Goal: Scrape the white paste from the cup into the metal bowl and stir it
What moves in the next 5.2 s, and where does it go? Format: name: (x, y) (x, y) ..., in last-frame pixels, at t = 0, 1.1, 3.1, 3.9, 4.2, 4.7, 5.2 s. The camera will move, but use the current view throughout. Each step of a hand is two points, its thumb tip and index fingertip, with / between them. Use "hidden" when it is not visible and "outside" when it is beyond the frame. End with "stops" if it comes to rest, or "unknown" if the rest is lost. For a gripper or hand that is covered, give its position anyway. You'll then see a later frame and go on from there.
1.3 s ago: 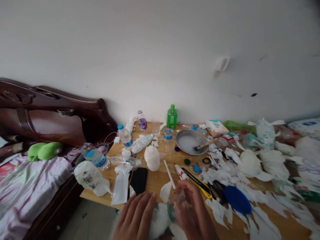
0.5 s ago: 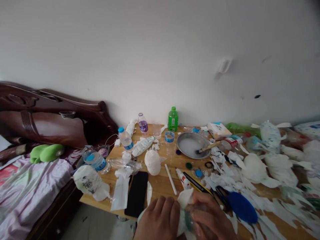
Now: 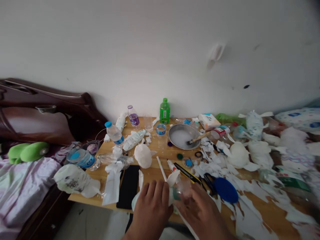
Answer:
Cotton Soft tissue pack: (209, 121) (209, 121) (205, 134) (176, 184) (175, 183) (176, 191) (177, 188)

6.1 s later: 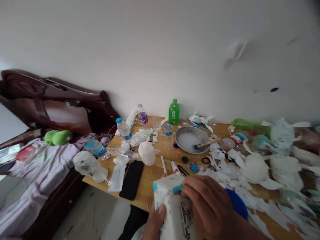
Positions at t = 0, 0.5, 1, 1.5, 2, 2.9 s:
Cotton Soft tissue pack: (174, 208) (123, 215) (116, 204) (126, 213) (146, 233) outside
right hand: (192, 190)/(182, 188) outside outside outside outside outside

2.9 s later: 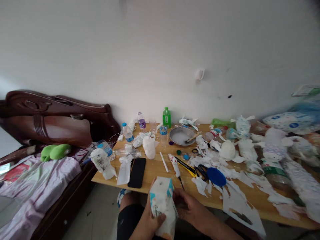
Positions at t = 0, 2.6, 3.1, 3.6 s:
Cotton Soft tissue pack: (163, 205) (139, 203) (213, 154) (204, 122)
left hand: (165, 213)/(159, 182) (115, 207)/(135, 190) unknown
right hand: (172, 211)/(172, 204) (151, 190)/(153, 180) (202, 153)/(212, 145) unknown

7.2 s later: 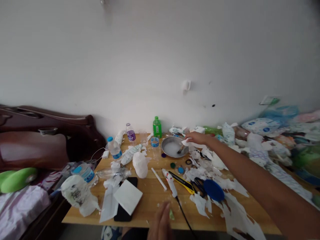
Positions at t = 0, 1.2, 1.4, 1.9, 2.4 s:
crumpled white tissue piece: (186, 141) (182, 135) (182, 135) (182, 138) (181, 134)
right hand: (187, 141)/(186, 141) (178, 138)/(178, 135) (178, 138)/(178, 135) (183, 134)/(181, 134) (181, 133)/(179, 135)

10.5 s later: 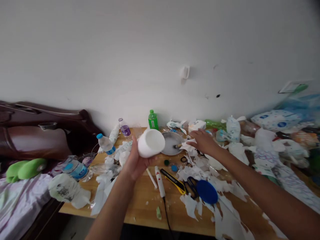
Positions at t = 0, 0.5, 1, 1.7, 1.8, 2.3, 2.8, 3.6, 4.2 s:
white plastic cup: (151, 143) (154, 124) (161, 123) (159, 126) (159, 127) (162, 133) (166, 128) (168, 132) (166, 133)
left hand: (137, 139)/(151, 138) (145, 119)/(151, 119) (151, 118)/(156, 117) (150, 121)/(153, 119) (148, 122)/(153, 119) (160, 125)/(160, 124) (165, 122)/(166, 119) (167, 125)/(168, 122) (164, 125)/(165, 123)

